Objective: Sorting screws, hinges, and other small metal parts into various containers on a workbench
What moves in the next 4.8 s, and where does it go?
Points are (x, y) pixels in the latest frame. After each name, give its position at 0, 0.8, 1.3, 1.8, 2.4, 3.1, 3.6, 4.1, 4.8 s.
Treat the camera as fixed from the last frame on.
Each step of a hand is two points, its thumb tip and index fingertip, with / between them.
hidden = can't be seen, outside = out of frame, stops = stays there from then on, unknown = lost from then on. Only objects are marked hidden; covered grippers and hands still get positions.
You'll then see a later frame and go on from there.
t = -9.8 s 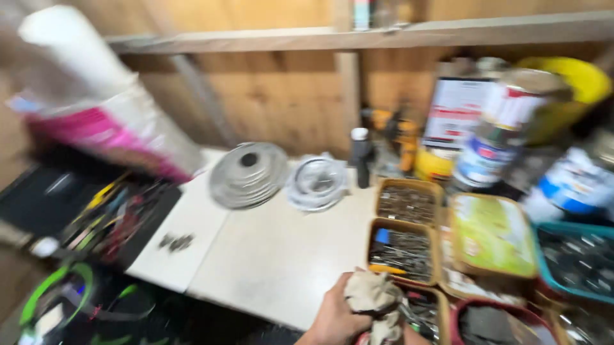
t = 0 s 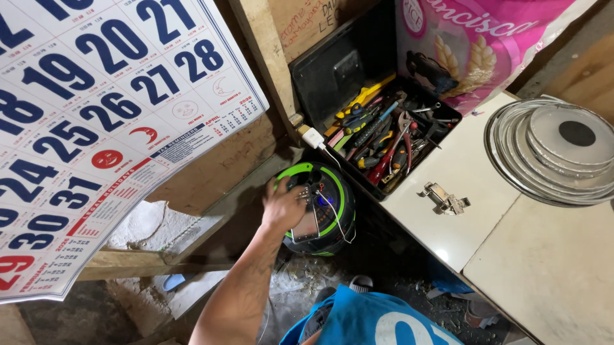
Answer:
left hand: (302, 201)/(304, 190) (324, 176)/(325, 177) (325, 181)/(327, 188) (325, 183)/(328, 191) (327, 183)/(329, 185) (322, 179)/(326, 179) (367, 262)/(366, 248) (363, 273)/(353, 253) (392, 335)/(381, 324)

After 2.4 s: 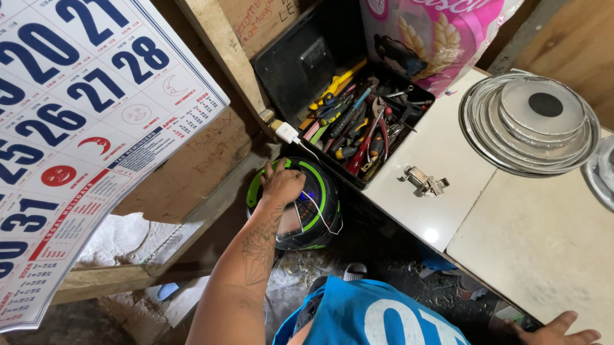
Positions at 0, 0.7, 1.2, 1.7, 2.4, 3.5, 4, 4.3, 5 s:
bent metal bracket: hidden hidden hidden hidden hidden hidden (435, 164) (432, 165) (446, 156)
bent metal bracket: (418, 180) (418, 180) (418, 180) (418, 180) (418, 180) (442, 182) (434, 184) (436, 183) (445, 180)
left hand: (302, 175)/(305, 177) (298, 171)/(302, 171) (350, 249)/(349, 236) (347, 260)/(337, 242) (381, 317)/(371, 308) (428, 183)/(444, 170) (433, 180)/(431, 166) (426, 183)/(426, 168) (446, 165)/(439, 155)
right hand: (508, 323)/(578, 317) (509, 321)/(577, 314) (506, 319)/(573, 311) (533, 343)/(567, 309) outside (525, 302)/(557, 292) (517, 302)/(556, 289) (513, 301)/(552, 289) (513, 296)/(550, 289)

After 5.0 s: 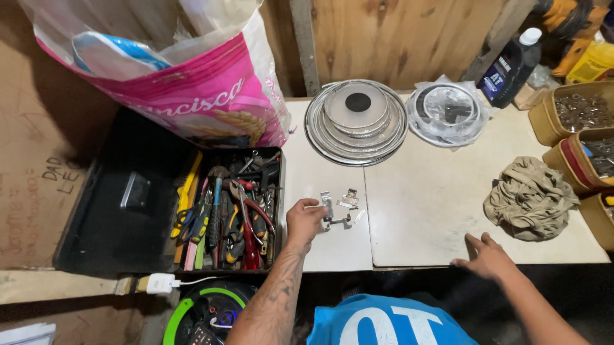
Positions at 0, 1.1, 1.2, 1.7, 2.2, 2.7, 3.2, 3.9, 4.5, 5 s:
bent metal bracket: (322, 205) (398, 242) (393, 237) (397, 227) stops
bent metal bracket: (338, 221) (340, 223) (340, 222) (350, 211) (482, 244) (516, 238) (551, 255) (534, 245) (478, 229) (350, 241)
left hand: (329, 210)/(319, 204) (338, 241)/(329, 224) (337, 239)/(327, 222) (346, 226)/(343, 230) (476, 253)/(480, 257) (538, 273)/(520, 230) (566, 285)/(588, 223) (561, 279)/(503, 212) (483, 243)/(450, 209) (365, 245)/(339, 232)
right hand: (451, 262)/(467, 234) (394, 243)/(397, 242) (389, 241)/(393, 239) (435, 249)/(433, 247) (498, 250)/(476, 232) (536, 239)/(504, 229) (553, 250)/(522, 253) (602, 270)/(533, 250) (528, 259)/(506, 248) (513, 236)/(521, 213)

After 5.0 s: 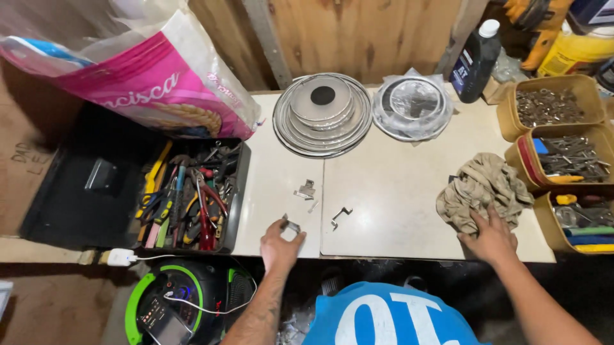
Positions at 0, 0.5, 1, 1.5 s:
crumpled beige rag: (483, 195) (483, 201) (485, 221) (440, 219)
bent metal bracket: (291, 229) (295, 223) (298, 217) (298, 217)
left hand: (303, 233)/(283, 221) (320, 221)/(312, 213) (361, 226)/(353, 214) (443, 214)/(452, 216)
right hand: (458, 233)/(471, 210) (455, 247)/(467, 219) (479, 223)/(483, 244) (446, 217)/(454, 199)

